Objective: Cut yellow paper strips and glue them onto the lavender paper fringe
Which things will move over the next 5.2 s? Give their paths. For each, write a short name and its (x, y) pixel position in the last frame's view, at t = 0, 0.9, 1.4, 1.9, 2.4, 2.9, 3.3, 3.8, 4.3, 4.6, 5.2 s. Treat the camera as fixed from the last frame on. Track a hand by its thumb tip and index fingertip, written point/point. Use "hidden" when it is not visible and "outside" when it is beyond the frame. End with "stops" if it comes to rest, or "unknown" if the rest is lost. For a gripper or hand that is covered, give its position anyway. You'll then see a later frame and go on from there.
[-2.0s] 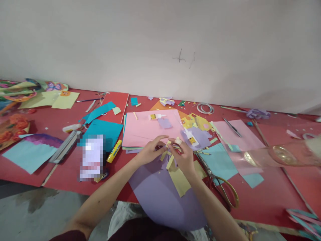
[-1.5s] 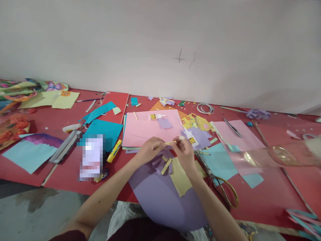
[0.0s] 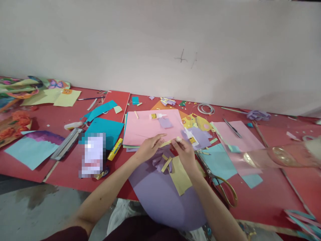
lavender paper fringe: (162, 162) (162, 162) (162, 162) (162, 162) (162, 162) (162, 162) (163, 159) (164, 158) stops
small yellow paper strip: (167, 143) (168, 147) (167, 143) (167, 144) (168, 145) (168, 144) (172, 146) (165, 149) (166, 151) (167, 147) (167, 147)
left hand: (163, 141)/(167, 137) (165, 149)/(161, 153) (164, 142)/(165, 147) (164, 146)/(165, 148) (166, 147)/(165, 149) (165, 145)/(168, 146) (162, 149)/(163, 148) (163, 148)/(166, 149) (167, 146)/(168, 146) (167, 146)/(168, 145) (167, 150)/(167, 145)
right hand: (172, 140)/(171, 144) (168, 149)/(170, 153) (172, 142)/(169, 145) (169, 147)/(168, 147) (170, 144)/(170, 147) (169, 145)/(168, 145) (176, 141)/(175, 141) (169, 145)/(168, 146) stops

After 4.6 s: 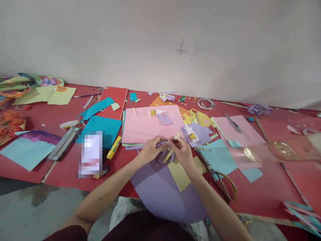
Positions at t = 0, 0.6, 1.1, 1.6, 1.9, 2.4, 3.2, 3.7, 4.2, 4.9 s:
lavender paper fringe: (166, 153) (165, 154) (164, 153) (164, 153) (164, 151) (165, 151) (165, 152) (163, 152) (170, 150) (172, 149)
left hand: (167, 144)/(168, 142) (167, 147)/(167, 142) (166, 145)/(165, 140) (167, 147)/(166, 140) (166, 146)/(167, 140) (165, 144)/(166, 141) (167, 143)/(167, 141) (164, 142)/(166, 142) (168, 152)/(170, 151) (167, 153)/(170, 151)
right hand: (169, 140)/(169, 142) (169, 140)/(168, 141) (167, 141)/(165, 142) (166, 142)/(165, 141) (167, 141)/(166, 141) (166, 140)/(167, 141) (167, 141)/(168, 138) (166, 142)/(166, 137) (170, 145)/(165, 137) (167, 148)/(168, 141)

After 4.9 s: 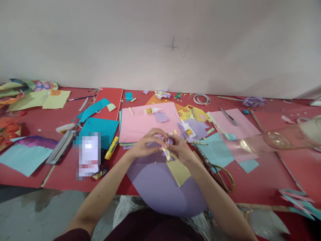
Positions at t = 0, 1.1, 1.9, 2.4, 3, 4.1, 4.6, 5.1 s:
lavender paper fringe: (168, 146) (171, 138) (169, 141) (168, 144) (169, 148) (166, 154) stops
white glue bottle with yellow label: (188, 130) (188, 130) (188, 127) (177, 139) (181, 136) (176, 140) (175, 140) (178, 138)
left hand: (164, 150)/(167, 147) (164, 140)/(163, 135) (161, 137)/(159, 134) (162, 138)/(161, 135) (162, 139)/(161, 138) (164, 145)/(162, 143) stops
right hand: (163, 145)/(164, 138) (167, 135)/(172, 130) (183, 127)/(182, 123) (171, 139)/(172, 136) (177, 136)/(178, 134) (170, 140)/(174, 140) stops

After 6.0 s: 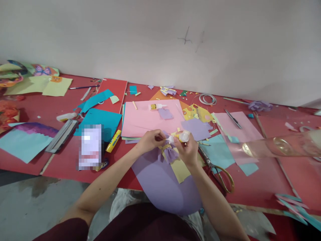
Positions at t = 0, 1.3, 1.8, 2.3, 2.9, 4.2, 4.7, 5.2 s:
lavender paper fringe: (169, 151) (165, 149) (165, 149) (164, 149) (164, 149) (176, 147) (175, 141) (173, 139)
white glue bottle with yellow label: (181, 137) (175, 132) (175, 133) (174, 133) (174, 132) (177, 130) (191, 127) (193, 128)
left hand: (166, 142)/(165, 140) (165, 138)/(166, 138) (167, 138)/(164, 139) (166, 140)/(163, 136) (167, 140)/(164, 134) (168, 153)/(177, 157) (166, 137)/(171, 137) (166, 138)/(167, 135)
right hand: (172, 137)/(175, 137) (166, 140)/(170, 129) (166, 140)/(170, 129) (165, 141)/(169, 129) (166, 140)/(170, 128) (171, 141)/(174, 126) (177, 132)/(188, 124) (178, 132)/(189, 125)

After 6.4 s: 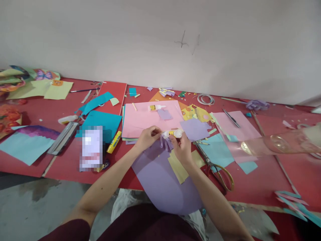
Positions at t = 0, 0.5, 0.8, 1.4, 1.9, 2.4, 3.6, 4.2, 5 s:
lavender paper fringe: (166, 142) (166, 142) (166, 142) (167, 143) (167, 143) (167, 143) (167, 144) (168, 143) (173, 140)
white glue bottle with yellow label: (174, 134) (174, 134) (177, 135) (179, 128) (178, 129) (178, 129) (177, 130) (179, 129) (180, 125)
left hand: (161, 134)/(161, 133) (162, 134)/(161, 133) (161, 134)/(161, 133) (163, 135)/(163, 134) (165, 133)/(164, 135) (165, 135)/(163, 135) (166, 134)/(161, 138) (166, 135)/(164, 137) (167, 140)/(167, 143)
right hand: (171, 135)/(171, 132) (169, 136)/(170, 132) (173, 136)/(174, 132) (170, 134)/(176, 125) (171, 134)/(176, 127) (171, 134)/(175, 127) (170, 135)/(175, 127) (171, 134)/(176, 126) (178, 133)/(176, 124)

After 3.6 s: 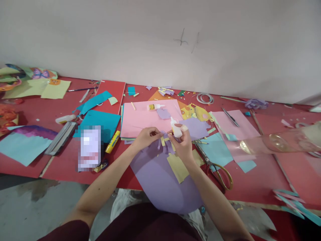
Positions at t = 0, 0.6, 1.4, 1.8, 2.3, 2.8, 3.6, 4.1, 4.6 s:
lavender paper fringe: (166, 143) (167, 142) (172, 139) (170, 139) (167, 138) stops
white glue bottle with yellow label: (176, 129) (178, 128) (179, 124) (185, 125) (183, 128) (192, 129) (190, 127) stops
notched yellow paper sheet: (181, 166) (181, 166) (181, 166) (181, 166) (183, 165) (182, 163) (184, 144) (167, 141) (156, 158)
left hand: (164, 133)/(160, 137) (165, 134)/(163, 137) (166, 139)/(166, 143) (169, 143)/(167, 144) (174, 163)/(182, 160) (175, 155)/(180, 157) (176, 148)/(176, 143) (164, 133)/(166, 130) (163, 149)/(166, 148)
right hand: (169, 134)/(174, 126) (170, 133)/(175, 125) (177, 132)/(175, 124) (180, 133)/(180, 122) (183, 134)/(178, 130) (189, 135)/(184, 131) (192, 151)/(189, 151) (207, 170)/(207, 165) (195, 147)/(195, 143)

